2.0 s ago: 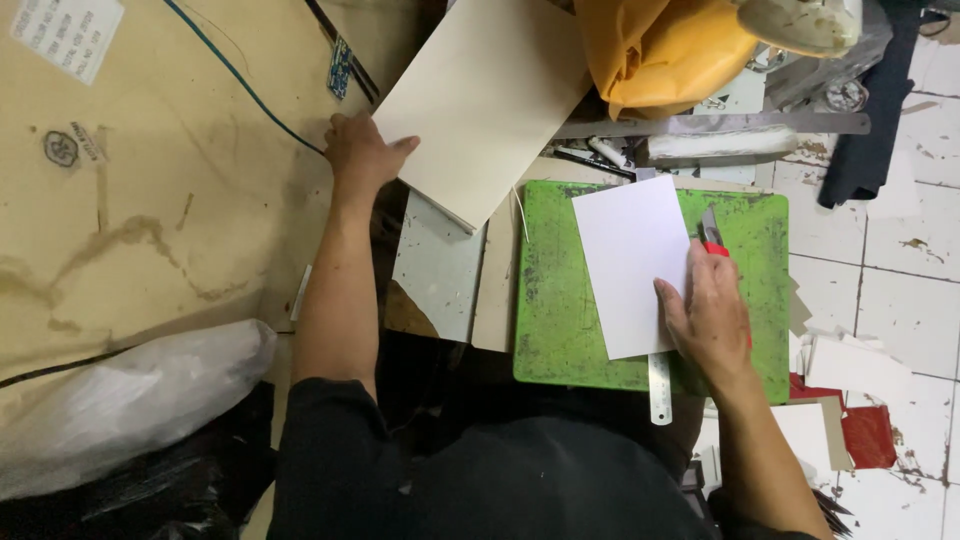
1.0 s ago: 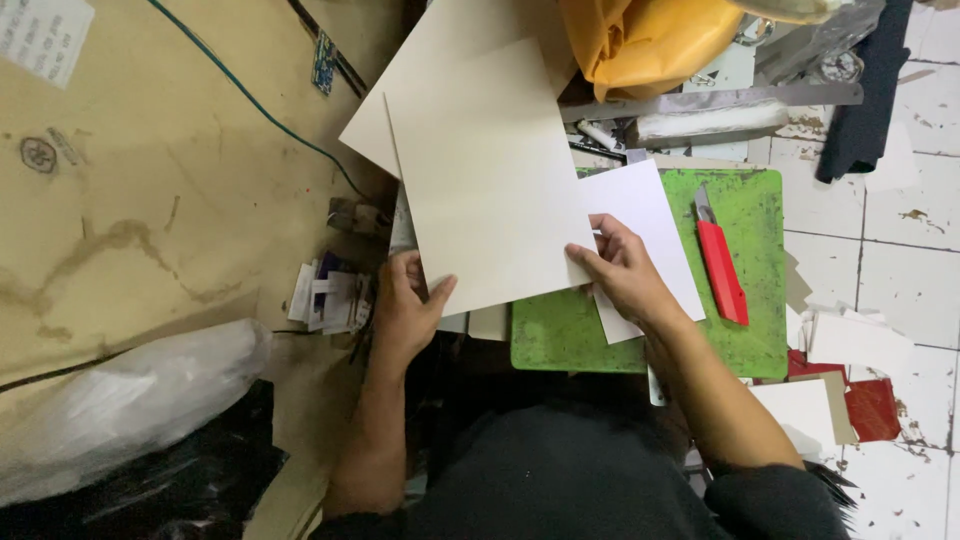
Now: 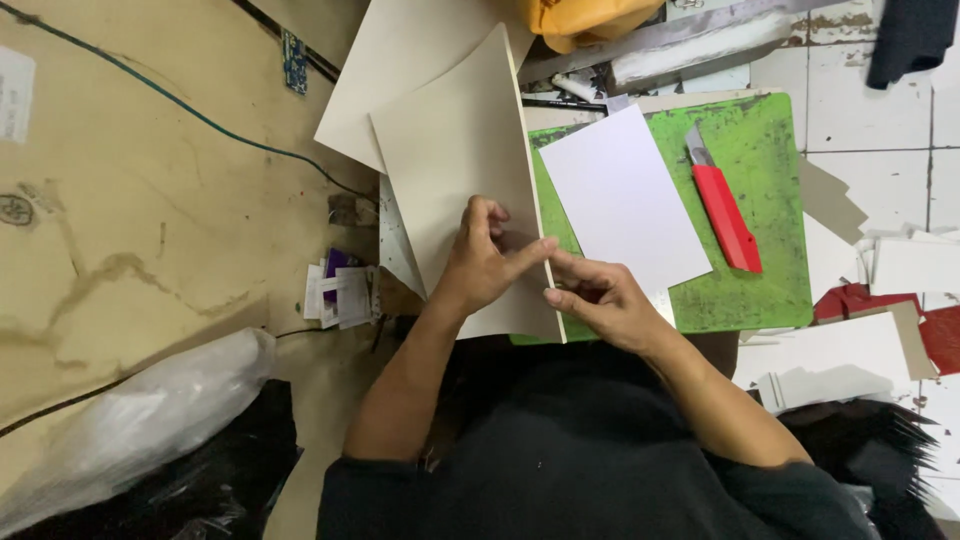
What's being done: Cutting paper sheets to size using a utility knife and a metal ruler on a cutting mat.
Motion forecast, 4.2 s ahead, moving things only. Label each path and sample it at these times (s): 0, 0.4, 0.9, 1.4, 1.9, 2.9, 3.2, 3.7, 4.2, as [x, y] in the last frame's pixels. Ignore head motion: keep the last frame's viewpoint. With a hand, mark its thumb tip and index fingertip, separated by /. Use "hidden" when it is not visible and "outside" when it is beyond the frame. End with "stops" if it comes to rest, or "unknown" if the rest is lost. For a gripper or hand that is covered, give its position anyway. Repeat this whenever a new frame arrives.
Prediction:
left hand: [556, 247]/[502, 219] [543, 245]/[498, 221] [540, 248]/[498, 221] [538, 251]/[498, 224] [540, 247]/[500, 220] [537, 254]/[502, 225] stops
right hand: [545, 295]/[534, 244] [552, 301]/[541, 257] [545, 300]/[530, 254] [558, 292]/[540, 253] [559, 289]/[551, 259] [553, 298]/[551, 258] [559, 291]/[545, 265] [541, 303]/[538, 266] [543, 303]/[537, 268]

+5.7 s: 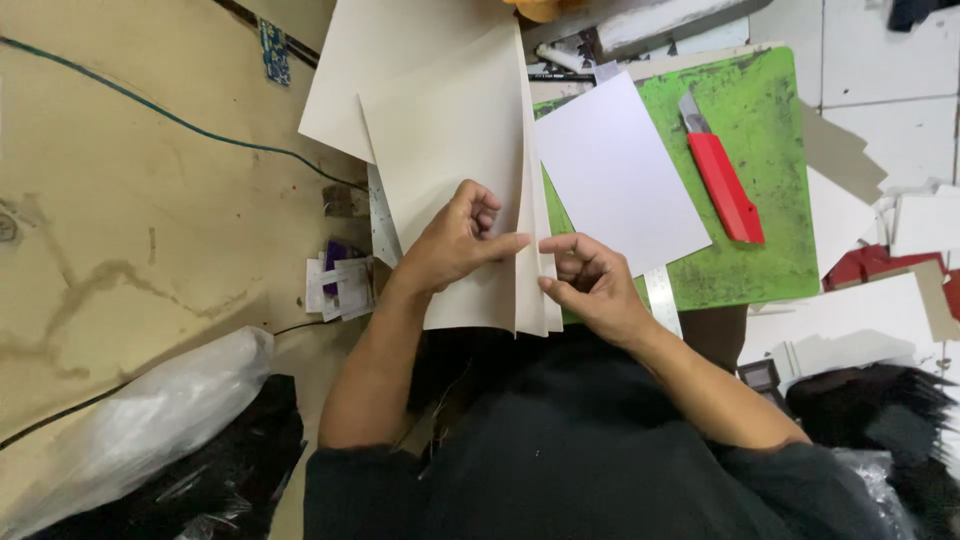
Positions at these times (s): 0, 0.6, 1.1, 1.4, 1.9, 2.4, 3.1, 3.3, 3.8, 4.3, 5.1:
red utility knife: [720, 174] [720, 174] [720, 174] [720, 174] [674, 232] [690, 225] outside [780, 233] [754, 176] [766, 169] [747, 244]
small white template sheet: [622, 183] [622, 183] [622, 183] [622, 183] [622, 183] [618, 197] [862, 146] [662, 192] [635, 181] [651, 176] [674, 171]
thin bunch of large off-white sheets: [471, 177] [506, 254] [529, 271] [497, 255] [492, 261] [507, 251] [584, 210] [601, 201] [589, 197] [606, 194] [618, 187]
stack of large cream sheets: [449, 172] [386, 87] [387, 70] stops
left hand: [523, 242]/[493, 209] [465, 144]/[472, 127] [455, 259]/[457, 257] [415, 229]/[421, 218] [414, 230]/[419, 214] [435, 213]/[436, 186] [538, 153]/[545, 145] [561, 131]/[561, 124] [473, 252]/[456, 222] [495, 259]/[476, 224] [618, 118]/[618, 73]
right hand: [543, 283]/[537, 242] [594, 315]/[595, 277] [589, 360]/[592, 336] [684, 190]/[745, 150] [637, 262]/[696, 217] [652, 256]/[707, 218] [911, 233]/[935, 227] [741, 243]/[764, 261] [744, 192]/[762, 171] [759, 186]/[772, 171] [717, 264]/[745, 230]

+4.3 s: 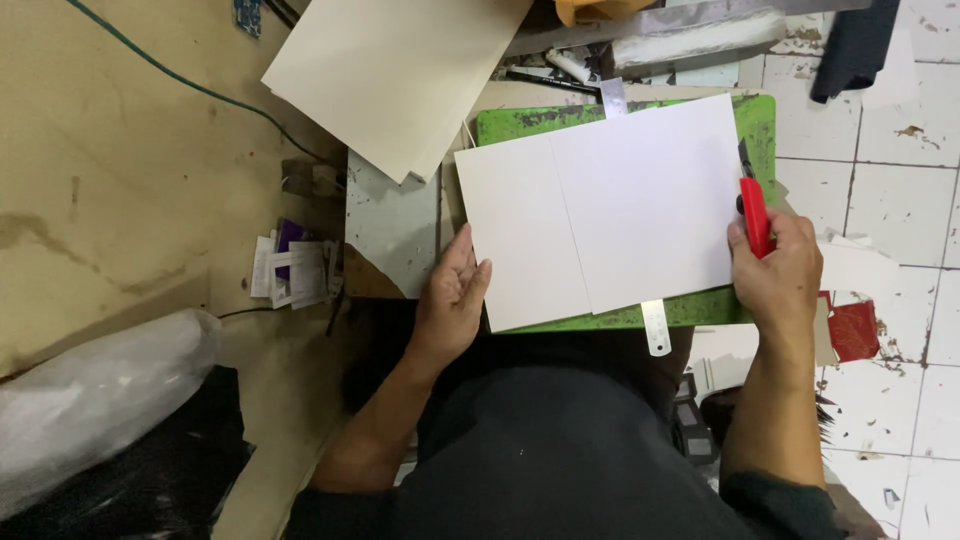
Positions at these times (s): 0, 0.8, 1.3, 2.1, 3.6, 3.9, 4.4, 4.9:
red utility knife: [754, 213] [743, 280] [736, 292] [770, 218] [560, 230] [570, 223] [553, 233] [560, 289]
small white template sheet: [653, 204] [708, 203] [724, 200] [645, 213] [545, 219] [535, 223] [515, 224] [524, 220]
left hand: [486, 267]/[465, 227] [618, 142]/[625, 98] [632, 143]/[633, 111] [483, 258]/[462, 220] stops
right hand: [737, 226]/[748, 213] [695, 295]/[724, 266] [709, 300]/[719, 282] [745, 224]/[768, 215] [550, 250]/[587, 226] [557, 242]/[599, 221] [538, 260]/[578, 231] [558, 330]/[590, 286]

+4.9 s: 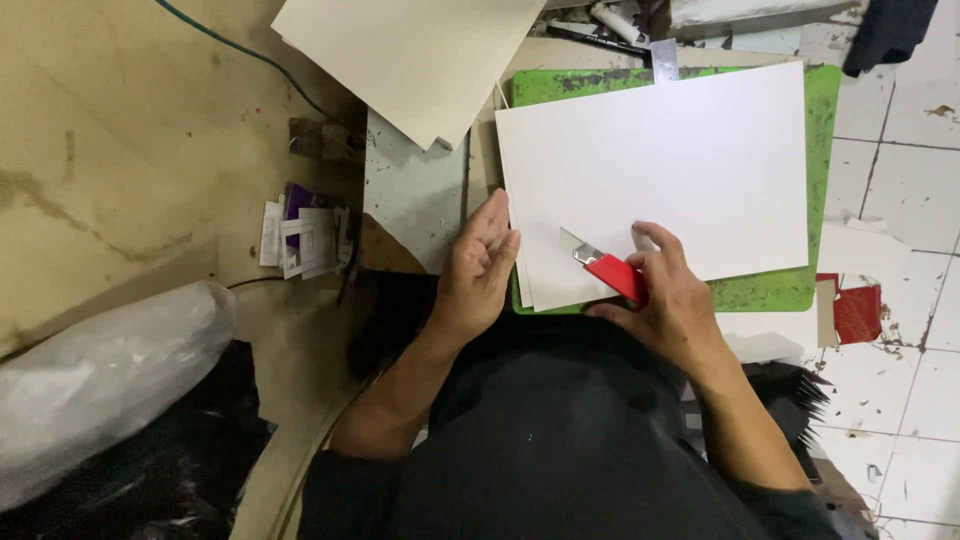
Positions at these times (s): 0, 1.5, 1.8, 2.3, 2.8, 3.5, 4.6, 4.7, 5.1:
left hand: [518, 237]/[500, 191] [521, 243]/[503, 193] [523, 250]/[505, 196] [521, 226]/[495, 171] [557, 161]/[551, 89] [545, 157]/[522, 85] [522, 214]/[496, 167] [521, 215]/[498, 167] [543, 217]/[507, 154]

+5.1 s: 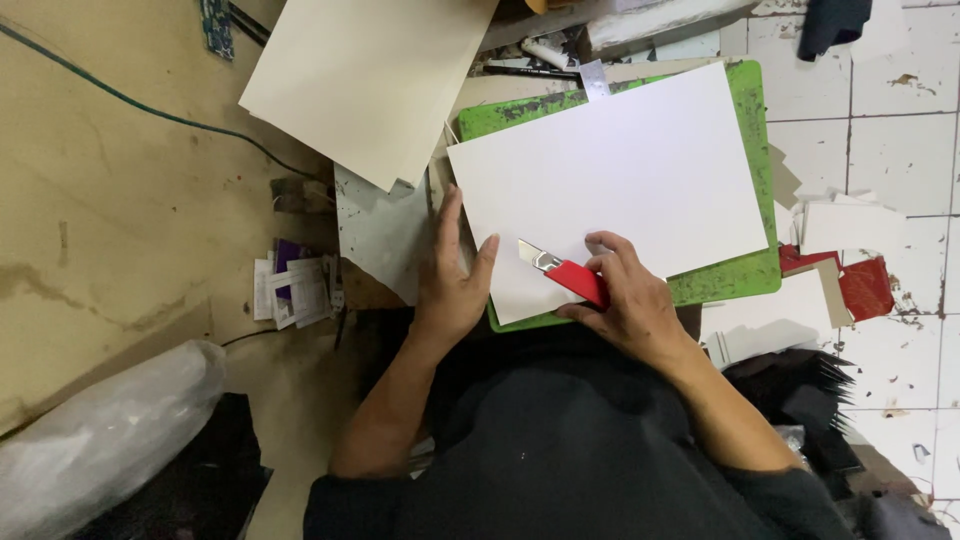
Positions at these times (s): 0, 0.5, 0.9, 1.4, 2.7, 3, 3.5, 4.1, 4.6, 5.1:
red utility knife: [574, 279] [581, 277] [633, 278] [694, 308] [655, 332] [614, 333] [610, 333] stops
short metal ruler: [626, 197] [626, 197] [626, 197] [628, 199] [580, 240] [572, 224] stops
left hand: [495, 239]/[455, 187] [518, 244]/[536, 179] [549, 256]/[537, 182] [548, 255]/[545, 166] [553, 255]/[537, 163] [553, 254]/[542, 151] stops
right hand: [563, 312]/[591, 274] [573, 295]/[594, 275] [611, 291]/[630, 270] [658, 316]/[687, 312] [616, 332]/[626, 304] [589, 345]/[611, 290] [596, 338]/[609, 289] stops

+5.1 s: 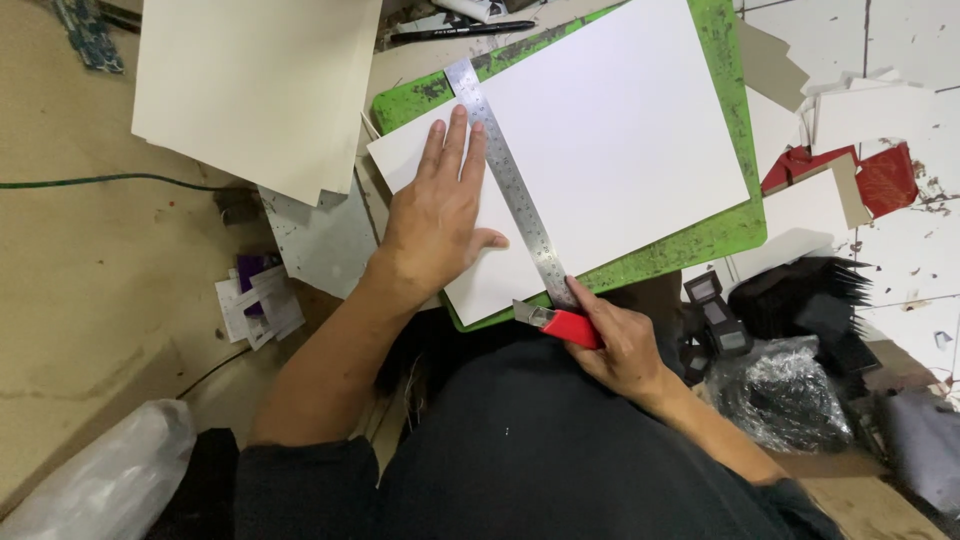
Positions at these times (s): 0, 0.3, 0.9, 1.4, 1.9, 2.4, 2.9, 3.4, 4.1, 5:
red utility knife: [570, 327] [571, 326] [569, 325] [569, 325] [568, 327] [606, 300] [534, 145] [506, 125] [600, 327] [501, 122]
left hand: [501, 251]/[478, 131] [501, 251]/[478, 130] [503, 248]/[479, 127] [503, 248]/[481, 128] [502, 250]/[478, 130] [538, 253]/[479, 137] [536, 252]/[486, 135] [533, 251]/[485, 133] [539, 245]/[491, 132] [531, 250]/[483, 136]
right hand: [561, 331]/[565, 278] [565, 329]/[566, 278] [566, 331]/[565, 282] [567, 328]/[565, 280] [565, 332]/[565, 285] [592, 315]/[597, 273] [554, 193]/[542, 130] [530, 182]/[509, 116] [630, 401]/[608, 331] [531, 177]/[505, 113]

